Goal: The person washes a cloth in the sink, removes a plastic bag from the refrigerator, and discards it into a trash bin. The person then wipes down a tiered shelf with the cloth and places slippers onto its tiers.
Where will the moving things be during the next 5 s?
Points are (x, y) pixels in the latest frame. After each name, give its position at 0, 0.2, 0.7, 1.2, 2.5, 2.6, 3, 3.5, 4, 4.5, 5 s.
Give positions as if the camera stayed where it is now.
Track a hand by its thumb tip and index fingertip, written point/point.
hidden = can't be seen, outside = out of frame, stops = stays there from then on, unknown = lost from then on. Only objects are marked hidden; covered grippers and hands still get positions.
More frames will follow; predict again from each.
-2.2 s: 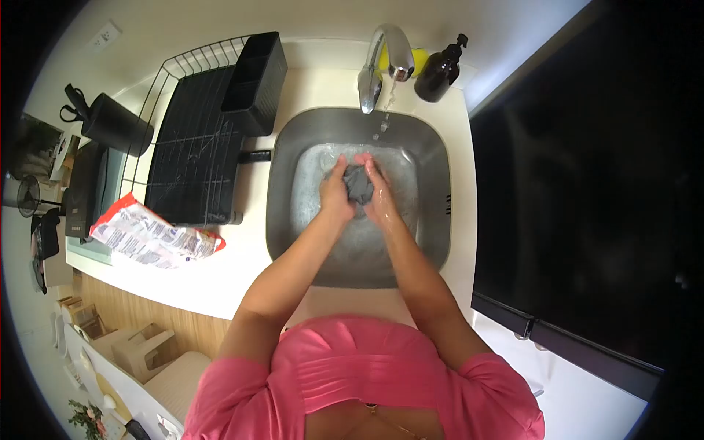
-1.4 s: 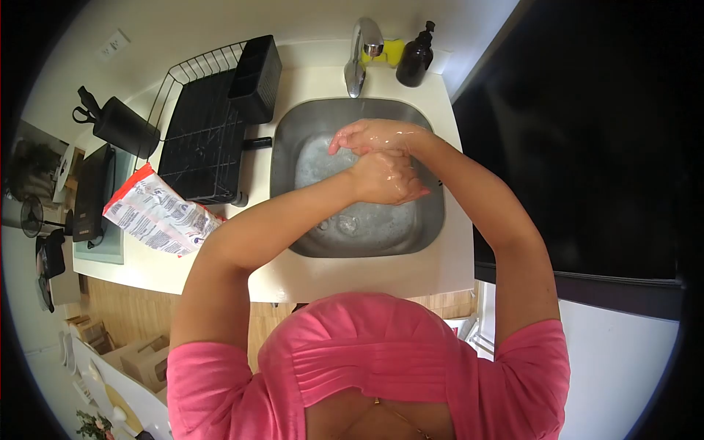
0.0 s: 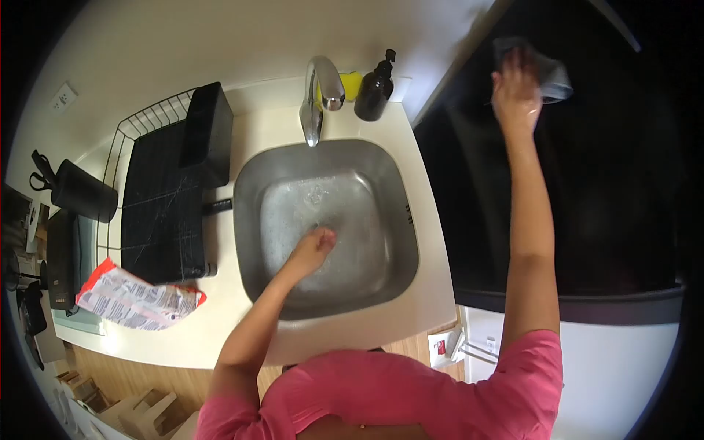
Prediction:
grey cleaning cloth: (539, 70) (440, 110) (490, 155) (531, 239) (577, 292) (543, 294) (432, 299) (417, 311) stops
freezer door with blue sticker: (611, 309) (611, 309) (611, 309) (611, 309) (613, 258) (615, 260) (624, 338) (626, 321) (621, 311) (622, 324) (613, 306)
clear plastic bag: hidden hidden hidden hidden hidden hidden (588, 229) (588, 229) (592, 220) (614, 277) (480, 398)
left hand: (332, 239)/(331, 238) (325, 250)/(324, 247) (343, 262)/(344, 254) (348, 278)/(346, 256) (595, 315)/(606, 286) (566, 315)/(578, 296) (453, 329)/(458, 305) (594, 253)/(611, 246) (605, 218)/(606, 211) (633, 270)/(633, 265) (544, 395)/(545, 388)
right hand: (496, 72)/(509, 55) (434, 115)/(433, 98) (481, 150)/(483, 146) (509, 249)/(519, 225) (575, 307)/(562, 285) (572, 313)/(557, 290) (570, 377)/(568, 370) (578, 375)/(576, 368) (567, 372)/(565, 366) (570, 375)/(567, 367) (561, 342)/(551, 330)

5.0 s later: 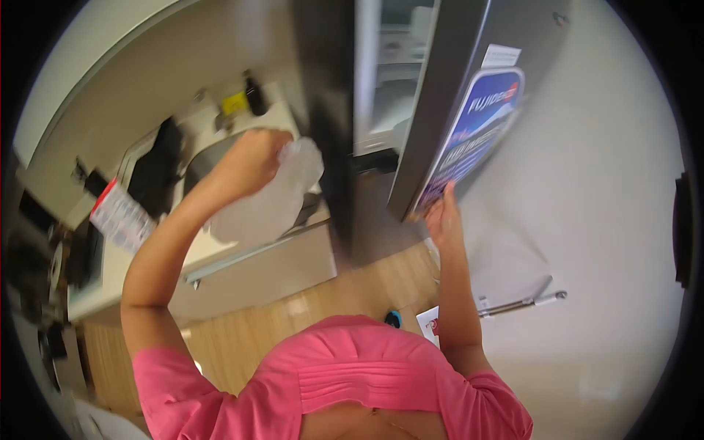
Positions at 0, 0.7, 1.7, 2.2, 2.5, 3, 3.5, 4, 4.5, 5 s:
grey cleaning cloth: (307, 209) (307, 209) (307, 209) (307, 209) (307, 209) (288, 209) (299, 176) (183, 252) (124, 287) (84, 310)
freezer door with blue sticker: (479, 104) (415, 92) (415, 92) (415, 92) (415, 92) (415, 92) (415, 92) (415, 92) hidden hidden
clear plastic bag: (269, 200) (240, 162) (231, 163) (238, 173) (233, 181) (193, 204) (170, 255) (147, 355) (133, 379) (99, 377)
left hand: (294, 150)/(287, 142) (217, 144)/(220, 146) (211, 164)/(214, 164) (216, 166)/(225, 179) (222, 169)/(235, 179) (178, 198)/(185, 193) (148, 246)/(158, 239) (127, 357)/(134, 350) (118, 383)/(119, 376) (88, 378)/(89, 374)
right hand: (451, 185)/(435, 182) (253, 150)/(255, 154) (227, 138)/(233, 137) (234, 148)/(238, 147) (219, 167)/(220, 170) (276, 212)/(277, 190) (289, 182)/(290, 168) (177, 267)/(174, 247) (128, 294)/(115, 288) (86, 313)/(79, 311)

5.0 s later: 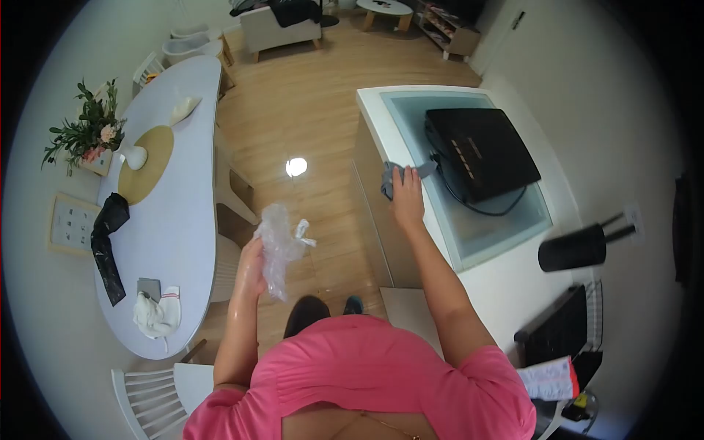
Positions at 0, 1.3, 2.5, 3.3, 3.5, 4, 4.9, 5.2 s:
grey cleaning cloth: (400, 178) (407, 82) (403, 11) (435, 11) (447, 13) (482, 24) (555, 92) (552, 86)
clear plastic bag: (279, 246) (407, 118) hidden hidden hidden hidden hidden hidden
left hand: (266, 237)/(277, 230) (403, 115)/(404, 112) (405, 14)/(408, 19) (441, 9)/(445, 15) (455, 9)/(458, 15) (486, 22)/(487, 26) (544, 83)/(545, 86) (544, 86)/(544, 89)
right hand: (398, 191)/(398, 169) (397, 86)/(409, 79) (401, 6)/(408, 6) (448, 12)/(448, 16) (456, 16)/(453, 18) (490, 20)/(489, 24) (553, 92)/(559, 95) (550, 86)/(554, 88)

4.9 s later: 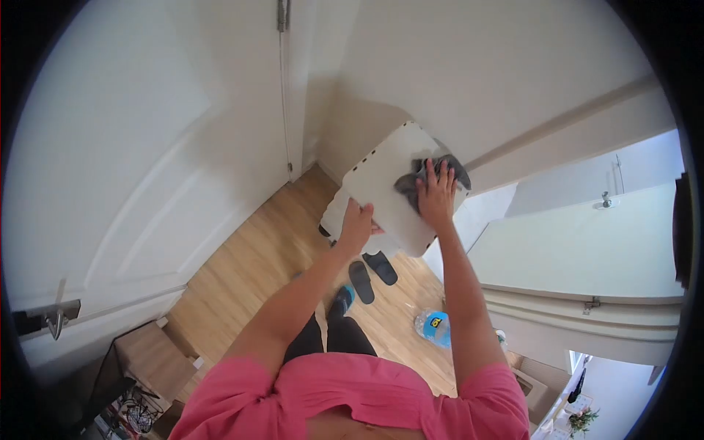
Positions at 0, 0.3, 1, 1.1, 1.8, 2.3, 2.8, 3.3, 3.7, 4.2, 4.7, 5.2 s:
grey cleaning cloth: (432, 179) (355, 165) (441, 174) (440, 204) (382, 220) (357, 224) (365, 198) (415, 204) (344, 274) (348, 228) (360, 186) (352, 226)
left hand: (371, 204)/(368, 195) (370, 201)/(367, 195) (378, 206)/(375, 198) (378, 199)/(373, 189) (345, 192)/(345, 183) (342, 193)/(347, 184) (342, 192)/(348, 182) (345, 201)/(349, 190) (340, 204)/(341, 192) (349, 240)/(344, 222) (384, 193)/(387, 181) (365, 214)/(363, 206)
right hand: (419, 181)/(431, 160) (363, 174)/(358, 151) (442, 180)/(449, 162) (439, 222)/(441, 202) (381, 201)/(396, 198) (356, 222)/(358, 206) (357, 194)/(363, 177) (409, 202)/(426, 201) (352, 272)/(358, 269) (400, 261)/(420, 257) (410, 230)/(427, 225) (409, 233)/(426, 227)

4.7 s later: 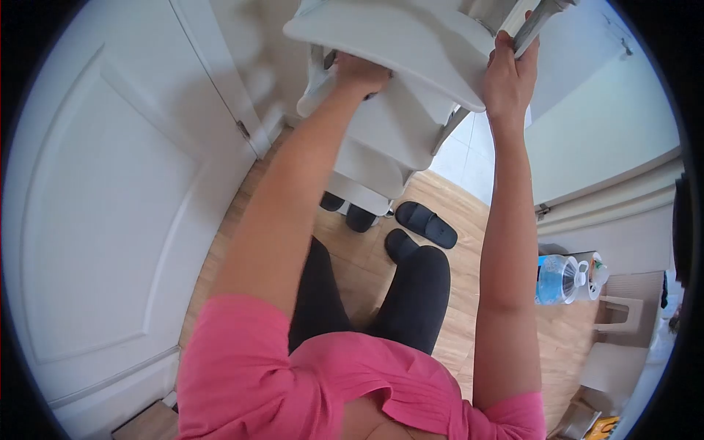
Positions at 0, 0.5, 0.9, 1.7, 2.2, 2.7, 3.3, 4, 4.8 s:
grey cleaning cloth: (350, 73) (364, 120) (359, 128) (381, 164) (337, 162) (351, 156) (346, 118) (364, 209) (333, 189)
left hand: (397, 64)/(393, 49) (380, 71)/(369, 70) (396, 95)/(396, 78) (385, 149)/(387, 140) (353, 164)/(332, 146) (367, 164)/(371, 153) (372, 104)/(367, 88) (361, 194)/(366, 182) (348, 186)/(342, 176)
right hand: (503, 37)/(523, 22) (507, 40)/(528, 20) (502, 44)/(516, 25) (494, 34)/(511, 14) stops

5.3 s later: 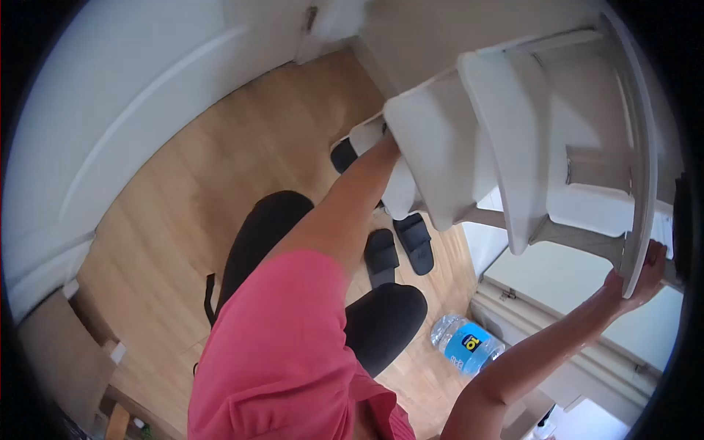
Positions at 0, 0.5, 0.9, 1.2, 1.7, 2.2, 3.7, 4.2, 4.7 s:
grey cleaning cloth: (380, 201) (382, 230) (365, 143) (370, 158) (377, 182) (356, 244) hidden (257, 290) (288, 285)
pair of black slippers: (398, 250) (398, 250) (398, 250) (398, 250) (398, 250) (398, 250) hidden (648, 141) (632, 137)
left hand: (427, 131)/(432, 115) (379, 219)/(394, 224) (394, 157)/(406, 140) (434, 141)/(442, 127) (415, 206)/(425, 198) (368, 216)/(367, 201) (298, 236)/(320, 217) (259, 247)/(273, 226) (305, 254)/(312, 226)
right hand: (660, 247)/(660, 243) (658, 245)/(669, 237) (657, 248)/(668, 238) (658, 246)/(668, 236) (658, 249)/(664, 239) (487, 258)/(479, 256) unknown

